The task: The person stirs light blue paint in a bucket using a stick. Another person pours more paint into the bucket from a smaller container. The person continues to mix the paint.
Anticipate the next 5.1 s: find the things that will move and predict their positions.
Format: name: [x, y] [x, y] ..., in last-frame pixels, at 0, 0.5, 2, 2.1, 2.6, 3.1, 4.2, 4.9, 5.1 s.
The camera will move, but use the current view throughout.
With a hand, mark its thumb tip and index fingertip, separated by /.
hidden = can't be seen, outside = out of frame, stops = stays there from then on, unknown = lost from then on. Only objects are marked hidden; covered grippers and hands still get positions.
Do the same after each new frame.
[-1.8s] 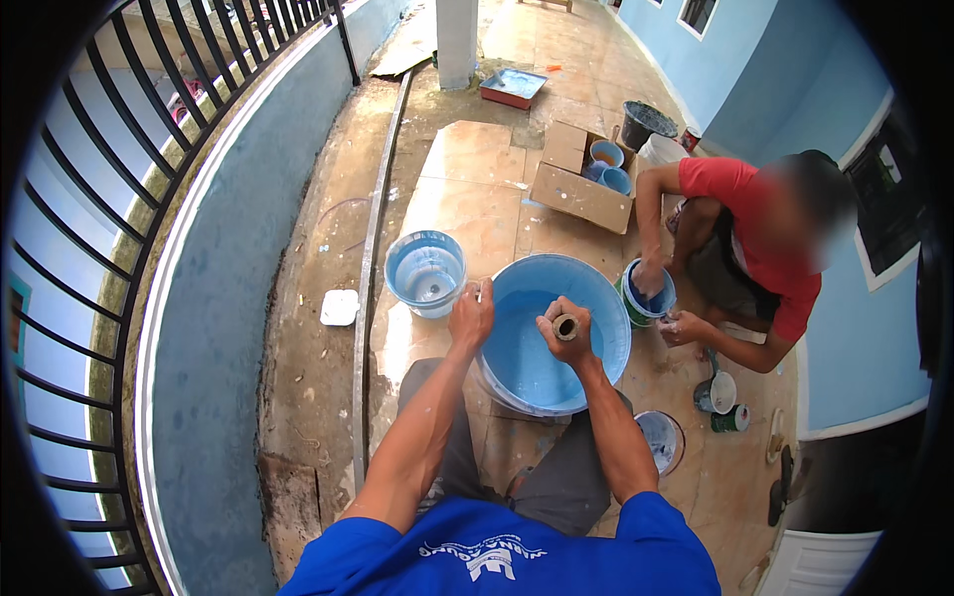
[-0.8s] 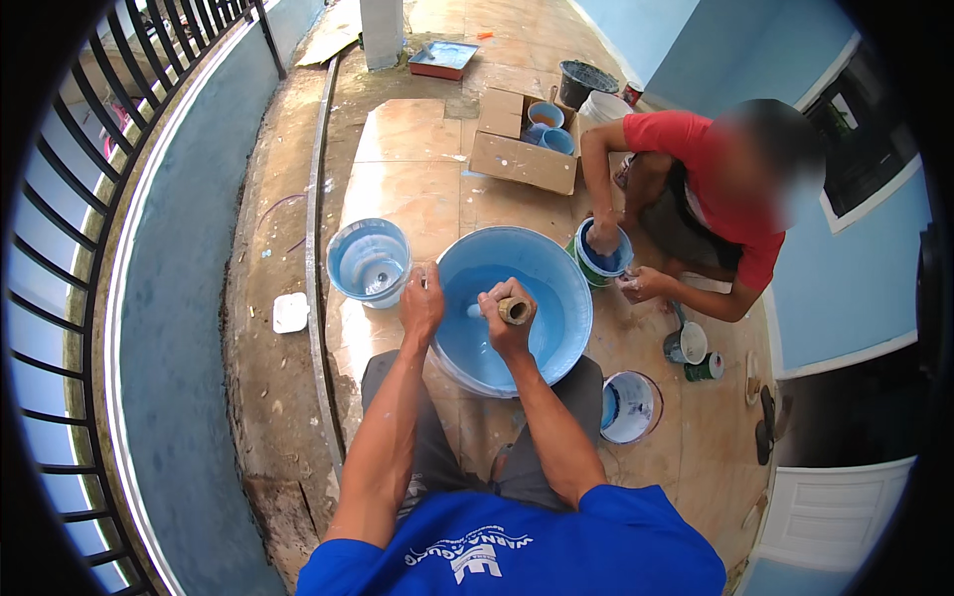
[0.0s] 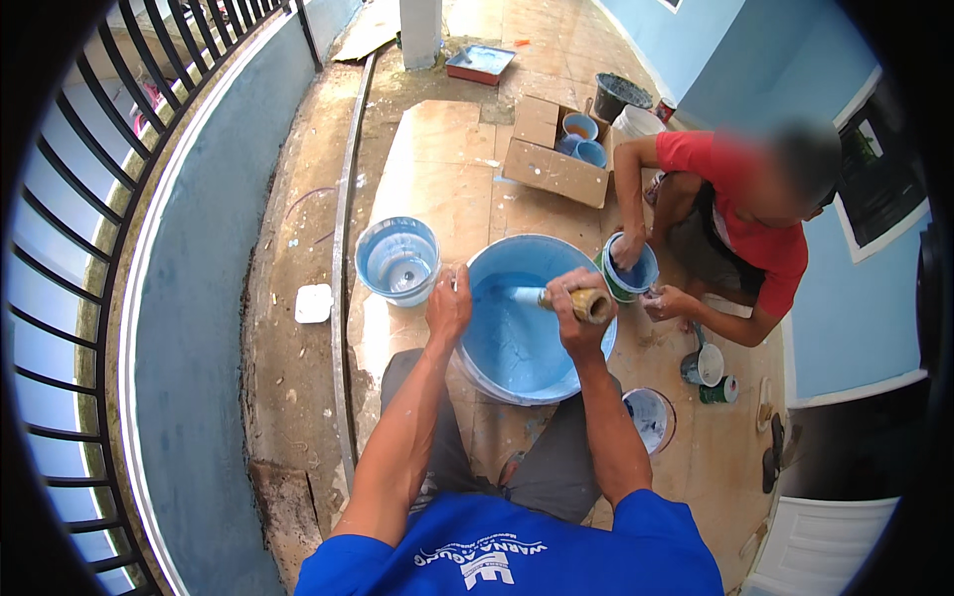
bamboo stirring stick: [553, 299] [561, 355] [578, 311] [573, 301] [562, 367] [531, 305] [552, 304] [555, 346] [540, 311]
right hand: [553, 289]/[567, 293] [546, 338]/[559, 348] [579, 289]/[589, 301] [565, 285]/[576, 297] [536, 360]/[551, 368] [524, 290]/[536, 302] [539, 291]/[550, 302] [574, 328]/[584, 337] [549, 294]/[560, 305]

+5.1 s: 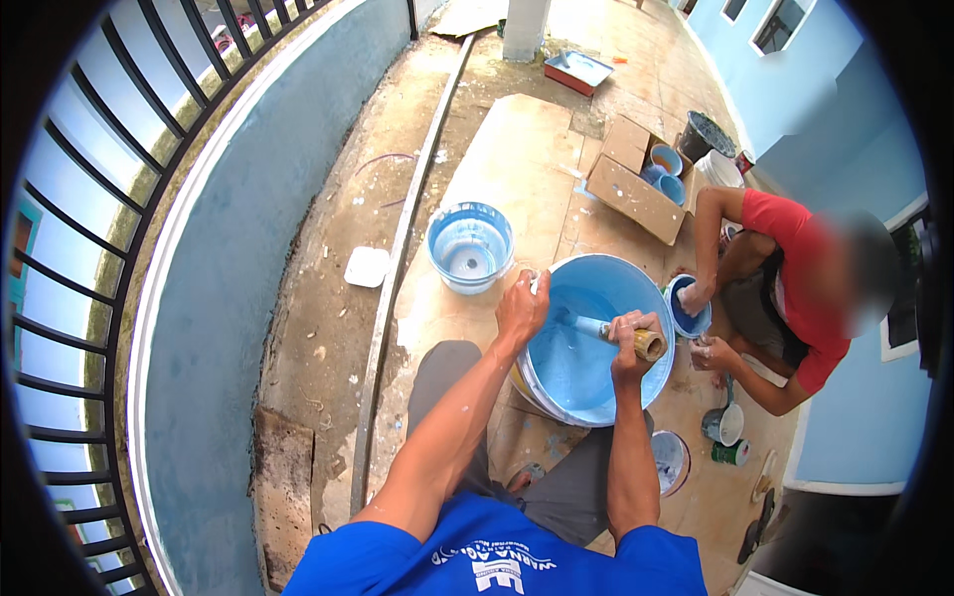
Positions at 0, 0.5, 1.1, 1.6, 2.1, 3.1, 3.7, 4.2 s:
bamboo stirring stick: [610, 332] [613, 401] [614, 320] [602, 388] [641, 349] [640, 378] [624, 365] [588, 368]
right hand: [622, 317]/[630, 331] [624, 389]/[631, 401] [614, 299]/[620, 310] [603, 385]/[612, 394] [666, 337]/[674, 344] [634, 367]/[646, 377] [606, 354]/[618, 365] [589, 349]/[598, 360]

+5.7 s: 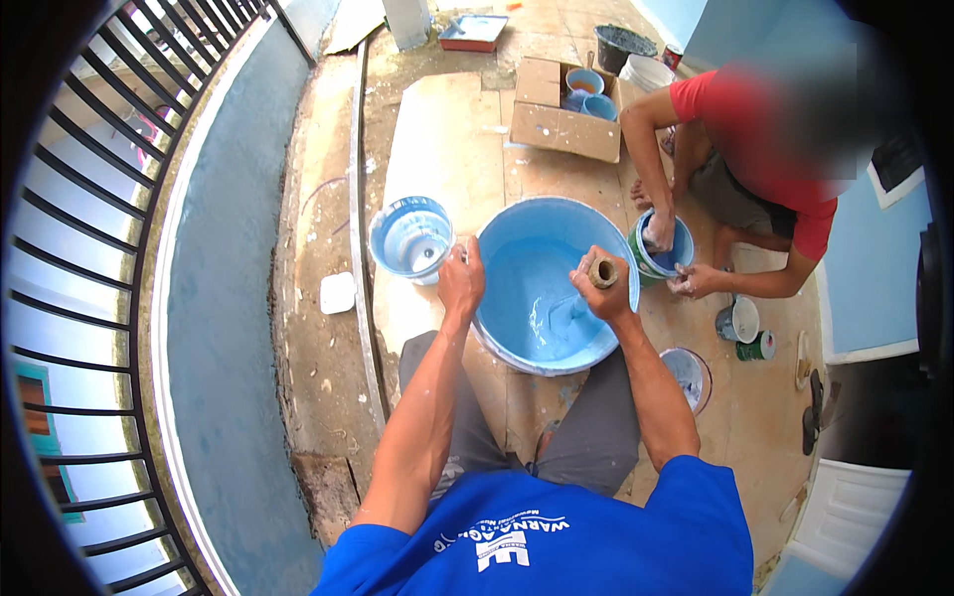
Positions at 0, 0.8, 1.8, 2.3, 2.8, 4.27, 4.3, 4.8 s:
bamboo stirring stick: [587, 288] [582, 323] [577, 332] [548, 288] [581, 325] [581, 294] [583, 298] [578, 343]
right hand: [569, 274]/[582, 279] [559, 314]/[573, 321] [558, 317]/[571, 324] [526, 265]/[540, 277] [570, 304]/[582, 312] [576, 286]/[589, 296] [580, 290]/[592, 300] [560, 337]/[577, 342]

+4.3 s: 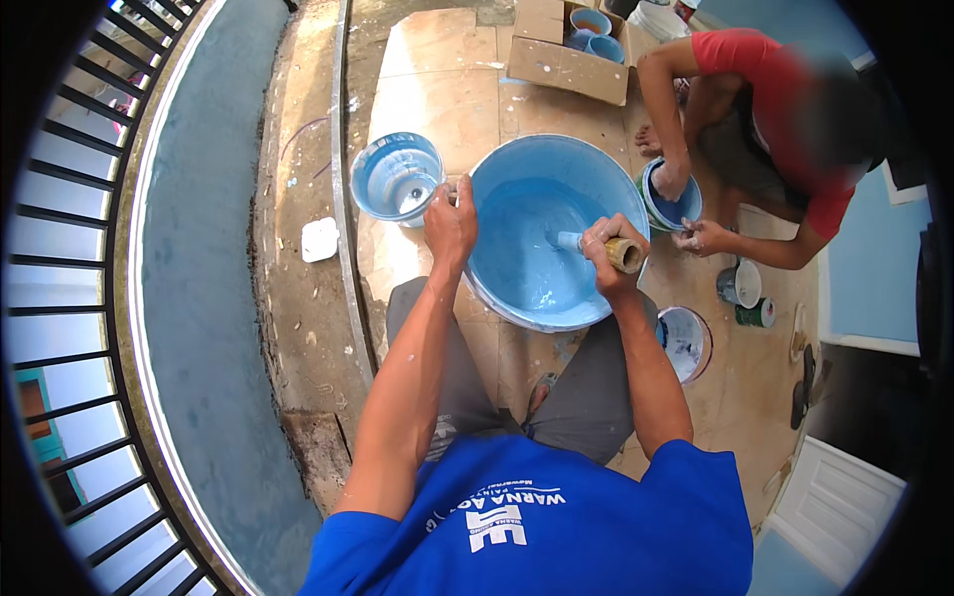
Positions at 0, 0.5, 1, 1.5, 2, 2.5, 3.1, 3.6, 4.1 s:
bamboo stirring stick: [590, 246] [585, 296] [555, 219] [584, 290] [584, 234] [571, 268] [576, 229] [575, 270] [581, 224]
right hand: [588, 237]/[601, 248] [565, 288]/[583, 295] [540, 203]/[556, 216] [586, 282]/[598, 293] [579, 223]/[594, 235] [560, 257]/[575, 270] [566, 216]/[584, 227] [567, 265]/[584, 276] [595, 208]/[611, 220]

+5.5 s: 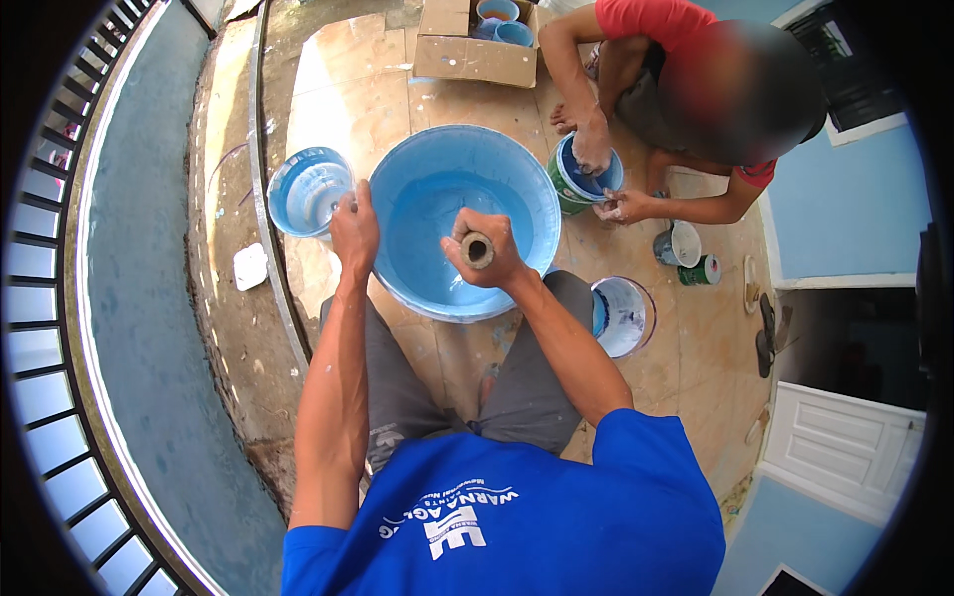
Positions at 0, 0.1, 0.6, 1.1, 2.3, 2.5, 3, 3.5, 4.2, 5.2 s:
bamboo stirring stick: [474, 247] [489, 268] [460, 260] [452, 195] [463, 257] [503, 248] [450, 205] [489, 255] [465, 268] [472, 262]
right hand: [445, 243]/[465, 244] [459, 264]/[480, 264] [439, 245]/[459, 253] [434, 172]/[448, 183] [441, 243]/[459, 250] [472, 243]/[490, 250] [419, 189]/[435, 200] [461, 250]/[479, 259] [432, 258]/[453, 267] [446, 251]/[465, 256]

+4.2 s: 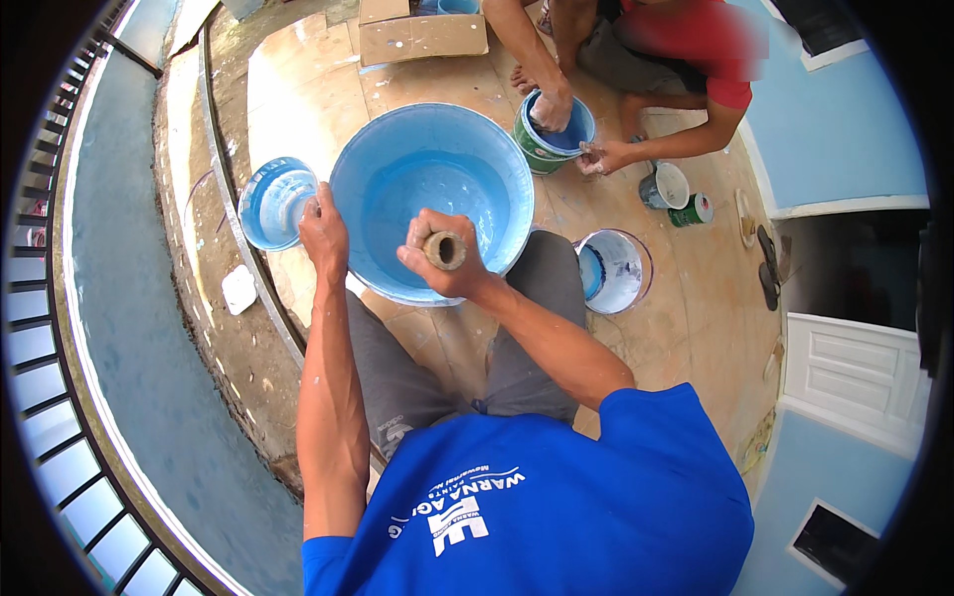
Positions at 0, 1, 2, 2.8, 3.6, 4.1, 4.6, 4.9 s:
bamboo stirring stick: [438, 250] [445, 243] [460, 246] [408, 238] [470, 240] [476, 255] [464, 266] [438, 291]
right hand: [403, 247]/[426, 252] [416, 236]/[436, 238] [425, 250]/[446, 250] [371, 241]/[395, 240] [432, 261]/[460, 259] [443, 282]/[464, 282] [433, 297]/[451, 299] [409, 324]/[430, 327]

